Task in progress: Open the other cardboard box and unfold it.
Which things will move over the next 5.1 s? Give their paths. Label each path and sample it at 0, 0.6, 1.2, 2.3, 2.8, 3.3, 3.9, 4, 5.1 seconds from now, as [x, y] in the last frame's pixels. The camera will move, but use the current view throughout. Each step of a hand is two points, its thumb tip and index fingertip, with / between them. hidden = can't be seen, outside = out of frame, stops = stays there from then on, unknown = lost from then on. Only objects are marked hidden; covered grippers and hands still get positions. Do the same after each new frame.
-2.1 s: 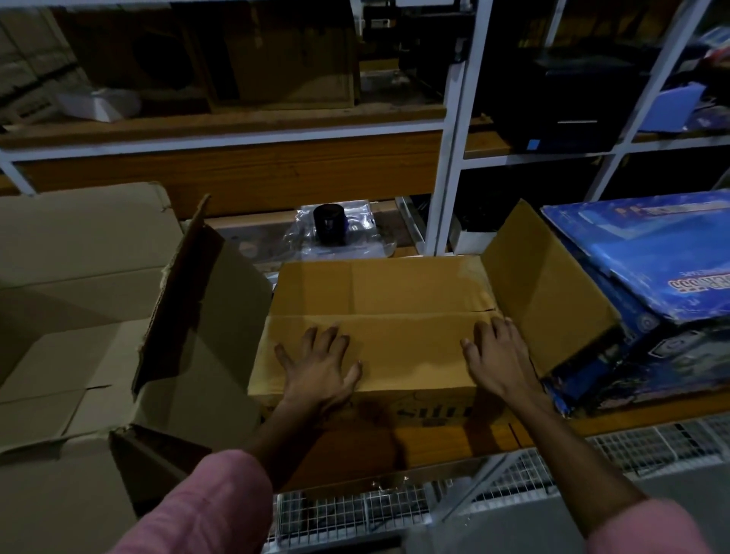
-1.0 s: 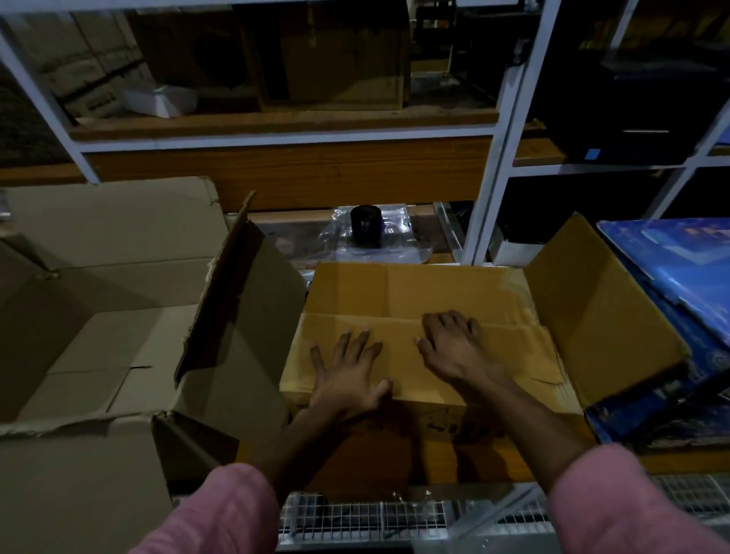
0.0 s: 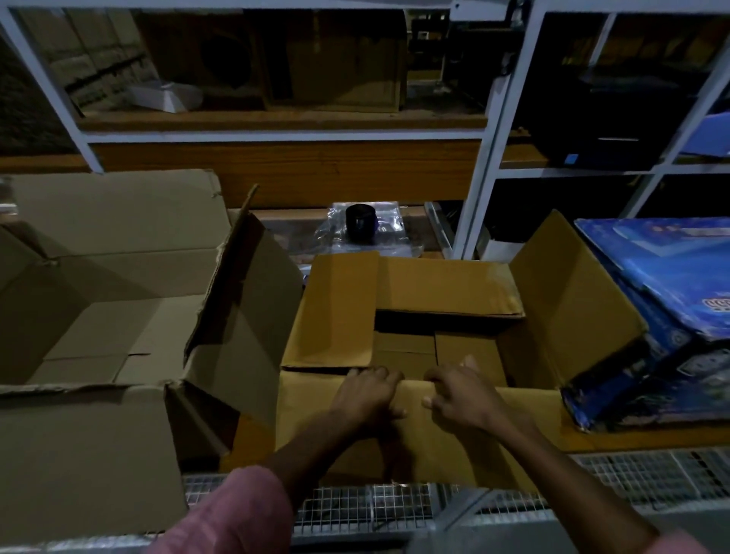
yellow-brown cardboard box: [420, 345] [423, 360] [422, 365] [396, 340] [391, 338] [399, 336] [404, 354] [404, 357] [325, 247]
left hand: [405, 410]/[399, 374] [410, 417]/[403, 405] [337, 373]/[317, 350] [342, 311]/[326, 282] [336, 312]/[335, 293] [352, 352]/[336, 308] [350, 425]/[327, 416] [354, 443]/[322, 420] unknown
right hand: [424, 398]/[425, 379] [440, 418]/[436, 417] [424, 390]/[431, 412] [377, 280]/[395, 243] [370, 279]/[388, 265] [393, 324]/[406, 304] [485, 406]/[494, 391] [490, 416]/[514, 394] unknown

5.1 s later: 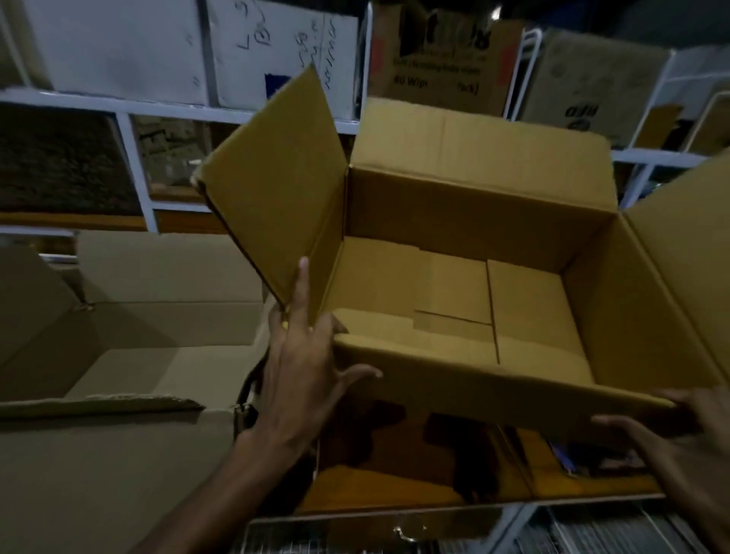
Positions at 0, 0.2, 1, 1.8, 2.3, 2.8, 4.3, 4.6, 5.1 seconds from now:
yellow-brown cardboard box: [404, 296] [397, 259] [67, 227] [115, 278] [111, 289] [111, 299] [64, 319] [67, 340] [42, 344]

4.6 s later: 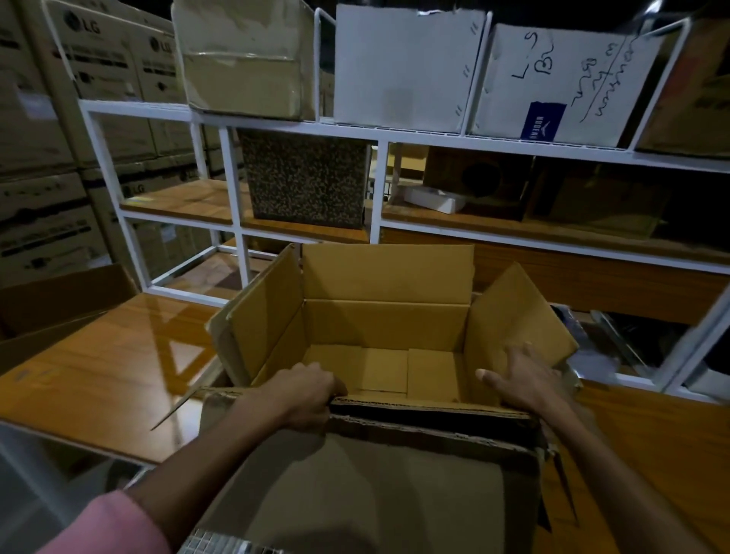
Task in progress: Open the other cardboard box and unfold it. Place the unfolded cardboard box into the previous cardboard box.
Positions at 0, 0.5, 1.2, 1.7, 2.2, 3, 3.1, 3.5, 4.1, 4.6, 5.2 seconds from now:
yellow-brown cardboard box: [382, 354] [379, 355] [382, 359] [388, 364] [408, 358] stops
left hand: [339, 416]/[346, 402] [356, 416]/[377, 395] [510, 431]/[489, 433] [618, 406]/[607, 372] outside outside outside outside outside outside outside
right hand: [478, 367]/[505, 351] [538, 366]/[547, 361] [532, 360]/[531, 363] [612, 390]/[603, 376] outside outside outside outside outside outside outside

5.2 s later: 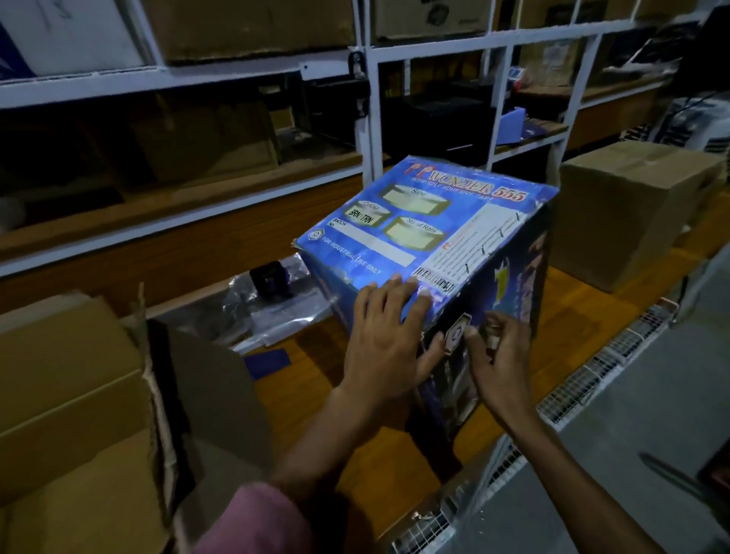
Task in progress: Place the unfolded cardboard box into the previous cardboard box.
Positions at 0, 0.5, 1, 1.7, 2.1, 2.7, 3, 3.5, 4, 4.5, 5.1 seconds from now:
blue printed tape carton: [433, 286] [351, 325] [357, 348] [421, 339] [424, 334] [434, 343] [434, 335] [417, 335] [421, 338] [405, 339] [416, 338]
left hand: [439, 329]/[421, 295] [295, 394]/[265, 368] [300, 348]/[254, 326] [324, 360]/[303, 354] [334, 356]/[314, 348] [364, 275]/[319, 255] [413, 293]/[387, 319] [417, 378]/[421, 354] [457, 340]/[450, 335] [461, 344]/[452, 341] [470, 331]/[450, 332]
right hand: [470, 328]/[486, 312] [426, 300]/[432, 285] [401, 295]/[401, 303] [433, 341]/[423, 326] [408, 311]/[408, 303] [400, 227]/[415, 239] [460, 287]/[455, 288] [449, 332]/[434, 322] [458, 309]/[447, 285] [516, 282]/[511, 270] [491, 298]/[478, 292]

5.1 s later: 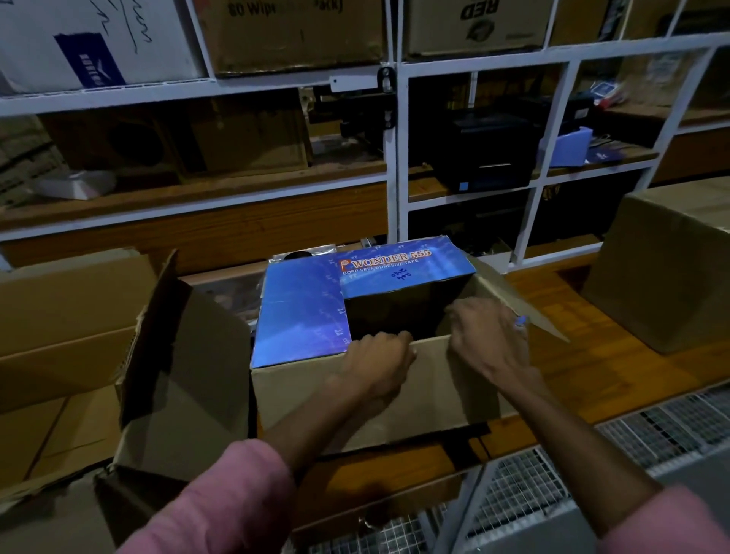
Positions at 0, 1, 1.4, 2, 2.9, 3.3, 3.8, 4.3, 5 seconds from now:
blue printed tape carton: [386, 345] [383, 344] [387, 373] [370, 367] [387, 371] [395, 370] [380, 374] [377, 373] [387, 367]
left hand: [416, 346]/[402, 344] [274, 338]/[268, 311] [271, 363]/[266, 340] [292, 328]/[284, 303] [281, 330]/[270, 295] [272, 323]/[269, 303] [334, 395]/[323, 393] [317, 421]/[280, 384] [332, 472]/[292, 384]
right hand: [455, 320]/[447, 311] [371, 355]/[388, 353] [392, 364]/[410, 385] [351, 276]/[362, 230] [374, 290]/[368, 268] [366, 356]/[359, 345] [395, 411]/[403, 394] [471, 381]/[486, 372] [484, 407]/[526, 334]

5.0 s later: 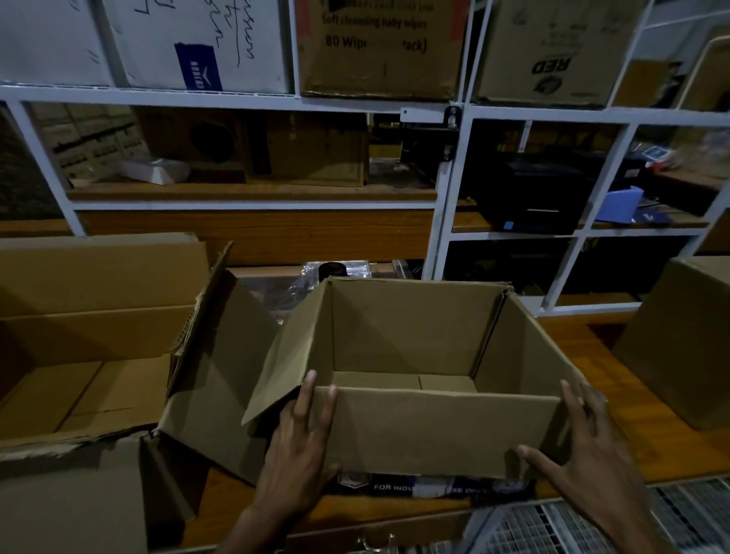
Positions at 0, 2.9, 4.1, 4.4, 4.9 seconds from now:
blue printed tape carton: [422, 386] outside outside outside outside
left hand: [353, 480]/[330, 385] outside outside outside outside
right hand: [515, 443]/[566, 378] [18, 274]/[74, 248] [84, 305]/[112, 275] [67, 340]/[101, 318] [31, 385]/[83, 347]

